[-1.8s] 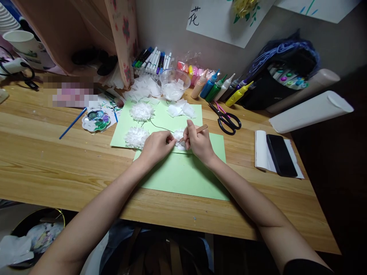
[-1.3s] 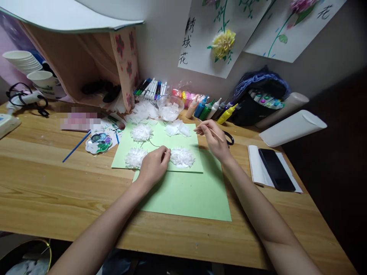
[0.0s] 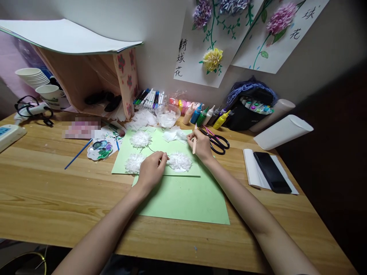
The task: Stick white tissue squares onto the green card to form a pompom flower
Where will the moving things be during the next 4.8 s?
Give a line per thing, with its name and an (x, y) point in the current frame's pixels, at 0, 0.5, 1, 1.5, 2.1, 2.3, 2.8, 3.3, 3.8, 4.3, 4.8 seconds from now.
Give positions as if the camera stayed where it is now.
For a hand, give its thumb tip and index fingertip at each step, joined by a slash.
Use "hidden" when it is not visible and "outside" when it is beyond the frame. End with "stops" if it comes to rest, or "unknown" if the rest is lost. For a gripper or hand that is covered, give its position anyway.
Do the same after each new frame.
wooden craft stick: (195, 141) (203, 154) (212, 164) (193, 170) (197, 170) (192, 174) (191, 171) (190, 169) (182, 160) (198, 146) (190, 140)
white tissue square: (185, 136) (180, 153) (176, 184) (175, 181) (176, 171) (175, 170) (174, 166) (174, 164) (172, 164) hidden hidden
left hand: (166, 154)/(168, 162) (173, 157)/(172, 150) (177, 177)/(175, 181) (174, 175)/(174, 179) (172, 165)/(172, 166) (172, 164)/(172, 166) (172, 165)/(172, 166) (170, 165)/(172, 167) (170, 165)/(170, 168) (171, 162)/(171, 163) (167, 158)/(169, 158)
right hand: (189, 139)/(191, 140) (185, 152)/(194, 151) (190, 158)/(186, 167) (185, 170)/(183, 169) (186, 171)/(184, 170) (184, 174)/(182, 173) (180, 168)/(179, 171) (181, 167)/(181, 172) (176, 162)/(181, 169) (190, 141)/(190, 143) (184, 139)/(185, 140)

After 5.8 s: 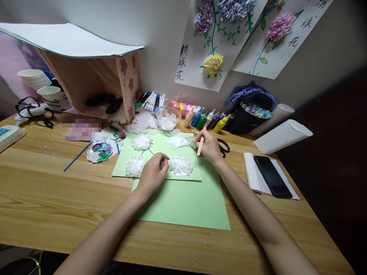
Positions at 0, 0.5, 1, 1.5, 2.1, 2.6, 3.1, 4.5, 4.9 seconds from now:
wooden craft stick: (201, 143) (206, 146) (211, 149) (195, 170) (201, 174) (197, 169) (193, 169) (189, 170) (190, 169)
white tissue square: (191, 142) (200, 146) (201, 155) (182, 166) (182, 179) (179, 183) (176, 180) (175, 171) (176, 171)
white tissue square: hidden (198, 141) (202, 146) (206, 152) stops
left hand: (166, 161)/(169, 162) (167, 161)/(170, 162) (168, 161)/(170, 162) (181, 168)/(179, 173) (182, 180)/(179, 182) (175, 179)/(178, 181) (173, 177)/(175, 179) (173, 169)/(174, 171) (171, 170)/(173, 172)
right hand: (194, 141)/(198, 141) (203, 145)/(203, 145) (200, 152)/(208, 147) (186, 171)/(192, 169) (190, 179)/(196, 172) (185, 169)/(187, 176) (181, 170)/(184, 176) (178, 169)/(182, 176) (178, 167)/(181, 174)

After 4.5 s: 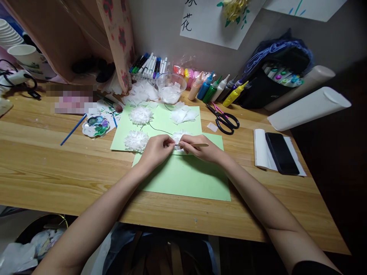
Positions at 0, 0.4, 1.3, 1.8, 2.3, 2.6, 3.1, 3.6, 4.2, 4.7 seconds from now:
wooden craft stick: (192, 145) (193, 144) (193, 142) (191, 141) (191, 142) (211, 127) (216, 124) (213, 137) (200, 148) (200, 144)
white tissue square: (212, 127) (212, 127) (212, 127) (212, 127) (212, 127) (211, 126) (210, 125) (188, 142) (181, 152) (181, 151)
left hand: (174, 144)/(175, 146) (173, 145)/(175, 147) (174, 143)/(175, 147) (174, 143)/(175, 146) (174, 143)/(175, 147) (173, 140)/(173, 145) (173, 136)/(173, 144) (183, 142)/(183, 143) (180, 154)/(177, 158) (177, 153)/(175, 157)
right hand: (180, 144)/(185, 151) (181, 141)/(183, 150) (180, 138)/(183, 149) (179, 138)/(183, 148) (179, 139)/(183, 149) (196, 122)/(193, 135) (213, 128)/(211, 128) (193, 142)/(200, 138) (188, 150)/(194, 149) (185, 140)/(189, 149)

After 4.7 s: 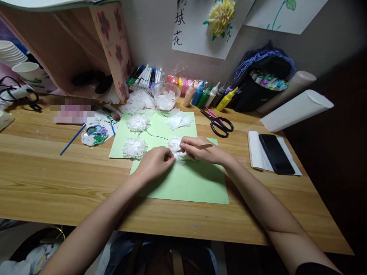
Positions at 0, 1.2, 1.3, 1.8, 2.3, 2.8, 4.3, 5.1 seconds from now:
left hand: (174, 158)/(172, 162) (171, 152)/(169, 155) stops

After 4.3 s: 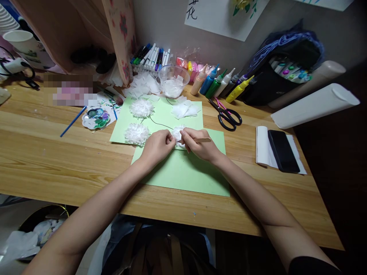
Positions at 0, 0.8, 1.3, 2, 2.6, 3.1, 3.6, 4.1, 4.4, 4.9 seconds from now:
wooden craft stick: (196, 141) (194, 138) (220, 118) (202, 106) (220, 127) (230, 153) (205, 147) (201, 145) stops
white tissue square: hidden hidden hidden (187, 104) (196, 119) (188, 162) (184, 163) (182, 155) stops
left hand: (174, 138)/(171, 145) (173, 140)/(171, 145) (173, 135)/(169, 144) (169, 127)/(169, 140) (181, 134)/(178, 126) (186, 156)/(187, 158) (183, 157)/(182, 160) (181, 152)/(180, 154) stops
right hand: (182, 132)/(185, 145) (181, 129)/(183, 142) (206, 107)/(203, 121) (194, 103)/(195, 104) (203, 119)/(209, 121) (212, 135)/(200, 136) (194, 143)/(194, 148) (192, 141)/(193, 144) stops

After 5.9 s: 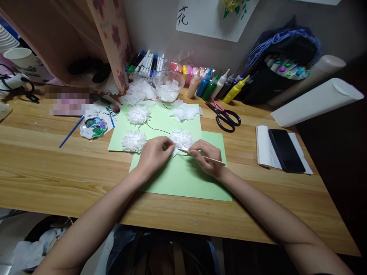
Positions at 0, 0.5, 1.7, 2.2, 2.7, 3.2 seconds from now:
wooden craft stick: (201, 156) (194, 155) (195, 148) (195, 146) (196, 147) (194, 152)
right hand: (191, 151)/(189, 156) (183, 150)/(186, 156) (185, 140)/(187, 151) (184, 138)/(186, 149) (188, 138)/(188, 149) (186, 144)/(183, 153)

